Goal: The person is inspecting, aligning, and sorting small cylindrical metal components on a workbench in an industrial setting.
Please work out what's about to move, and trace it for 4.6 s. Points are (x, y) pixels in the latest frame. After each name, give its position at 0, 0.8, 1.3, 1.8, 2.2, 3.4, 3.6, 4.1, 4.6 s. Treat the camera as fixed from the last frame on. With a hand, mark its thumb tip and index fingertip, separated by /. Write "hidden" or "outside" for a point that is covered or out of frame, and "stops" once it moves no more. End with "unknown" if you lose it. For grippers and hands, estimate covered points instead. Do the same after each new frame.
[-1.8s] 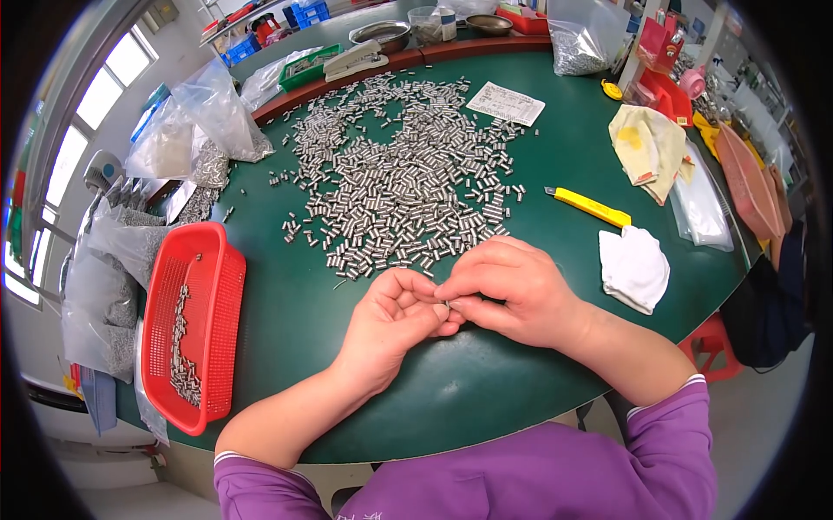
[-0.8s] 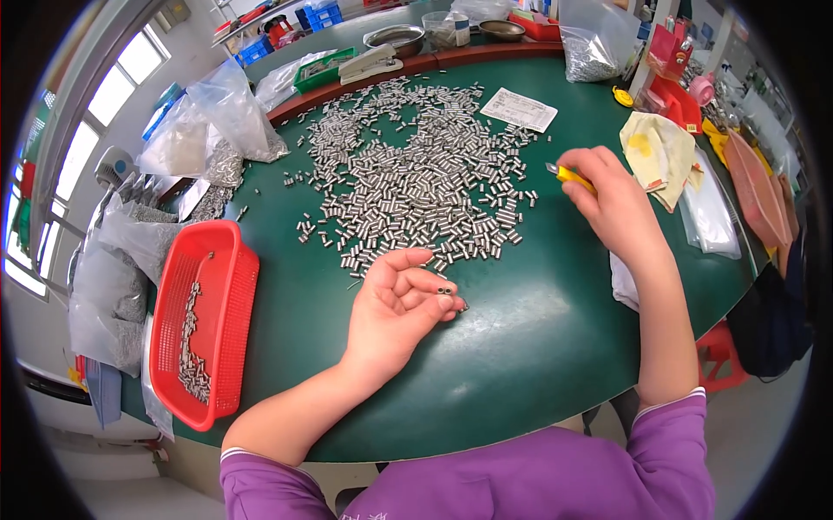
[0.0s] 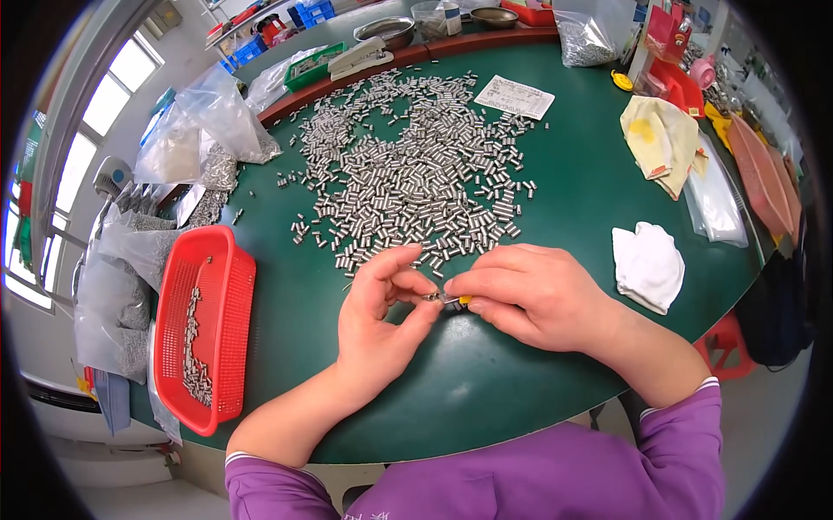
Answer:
yellow utility knife: (495, 289) (511, 270) (512, 268) (502, 275) (511, 266) (497, 289) (498, 291) (497, 291) (500, 285)
left hand: (436, 305)/(415, 245) (431, 307)/(421, 244) (427, 295)/(422, 262) (423, 287)/(418, 271) (426, 287)/(429, 277) (416, 279)/(411, 269) stops
right hand: (480, 305)/(457, 288) (487, 304)/(462, 294) (484, 299)/(459, 284) (476, 298)/(456, 280) (487, 303)/(455, 290) (473, 294)/(448, 277) (472, 295)/(445, 280) (468, 295)/(441, 280) (471, 289)/(444, 274)

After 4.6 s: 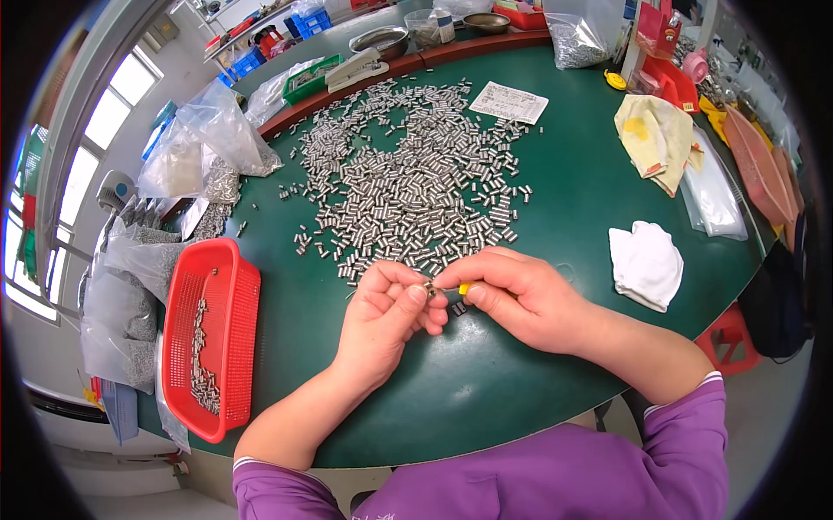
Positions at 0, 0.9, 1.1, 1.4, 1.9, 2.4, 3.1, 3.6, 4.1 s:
yellow utility knife: (495, 289) (492, 292) (504, 274) (497, 284) (496, 289) (496, 290) (509, 265) stops
pair of small metal cylinders: (428, 289) (428, 288) (429, 287) (432, 291) (432, 293) (434, 296) (440, 304) (433, 293) (434, 298)
left hand: (415, 287)/(414, 280) (416, 289)/(413, 280) (416, 288)/(413, 279) (420, 290)/(419, 278) (427, 296)/(425, 280) (425, 298)/(426, 284) (427, 299)/(434, 296) (432, 299)/(431, 282) (424, 298)/(428, 288)
right hand: (469, 293)/(442, 280) (466, 299)/(440, 283) (475, 282)/(453, 262) (472, 289)/(457, 273) (468, 299)/(457, 284) (469, 303)/(458, 289) (483, 305)/(460, 298) (476, 305)/(459, 285) (472, 305)/(458, 288)

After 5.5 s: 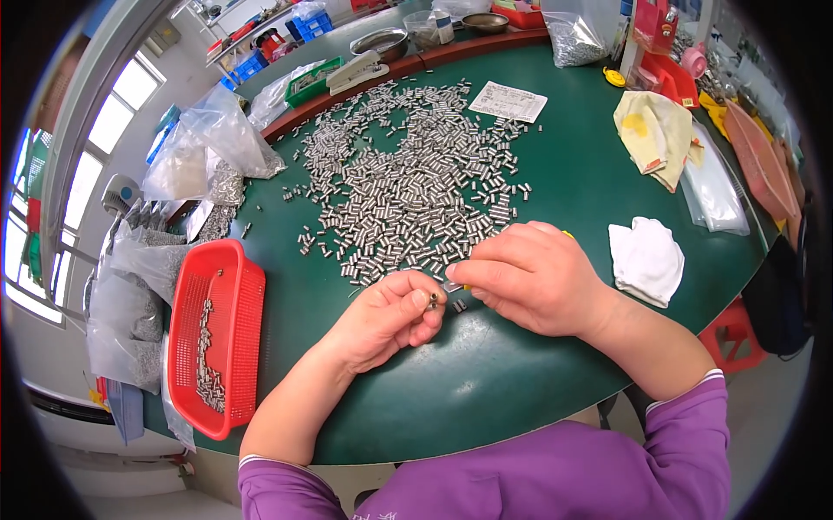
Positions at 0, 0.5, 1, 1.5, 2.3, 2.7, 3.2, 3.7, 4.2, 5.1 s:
yellow utility knife: (508, 263) (502, 270) (504, 271) (506, 268) (549, 217) (571, 234) (579, 238) stops
pair of small metal cylinders: (432, 300) (435, 297) (438, 294) (439, 297) (428, 284) (430, 285) (453, 312) (452, 310) (450, 306) (444, 307)
left hand: (421, 290)/(437, 298) (421, 288)/(434, 289) (429, 294)/(437, 283) (426, 292)/(433, 288) (421, 281)/(426, 278) (423, 289)/(428, 275) (444, 311)/(446, 301) (452, 323)/(436, 298) (452, 323)/(449, 297) (446, 317)/(447, 305)
right hand: (481, 294)/(458, 271) (477, 302)/(453, 282) (476, 302)/(452, 277) (474, 303)/(453, 287) (511, 240)/(495, 217) (553, 219)/(545, 188) (462, 318)/(451, 301) (456, 309)/(443, 310) (455, 309)/(442, 315) (453, 321)/(454, 319)

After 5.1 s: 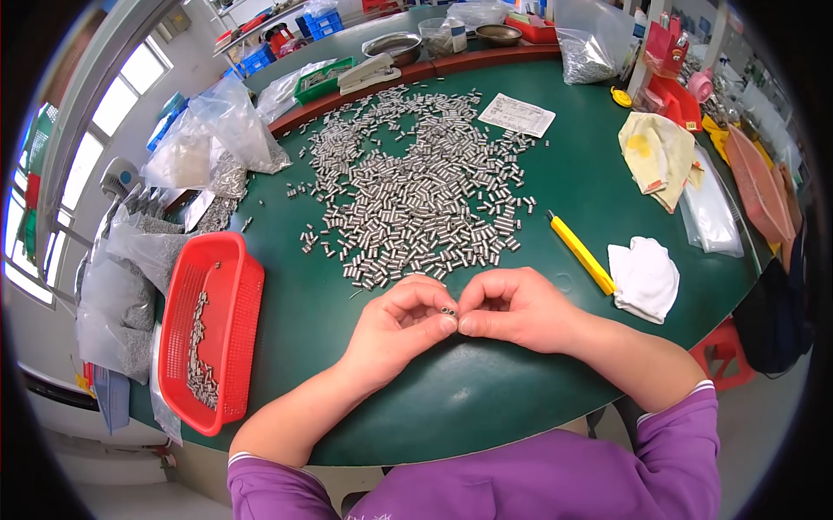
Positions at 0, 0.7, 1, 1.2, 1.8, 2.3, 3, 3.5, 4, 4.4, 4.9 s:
pair of small metal cylinders: (462, 312) (462, 312) (462, 312) (462, 312) (467, 319) (466, 322) (465, 328) stops
small metal cylinder: hidden hidden hidden hidden hidden hidden hidden (483, 303) (470, 327) stops
left hand: (449, 322)/(451, 310) (237, 284)/(225, 253) (419, 318)/(437, 281) (440, 319)/(449, 274) (454, 330)/(459, 279) (457, 332)/(455, 279) (447, 339)/(457, 281) (449, 337)/(457, 277) (448, 338)/(457, 281) stops
right hand: (456, 326)/(457, 324) (481, 290)/(474, 281) (485, 303)/(479, 297) (481, 309)/(476, 303) (477, 323)/(477, 308) (480, 323)/(482, 312) (490, 305)/(481, 297) (495, 302)/(489, 294) (482, 323)/(470, 313) (477, 327)/(467, 319) (479, 315)/(472, 308)

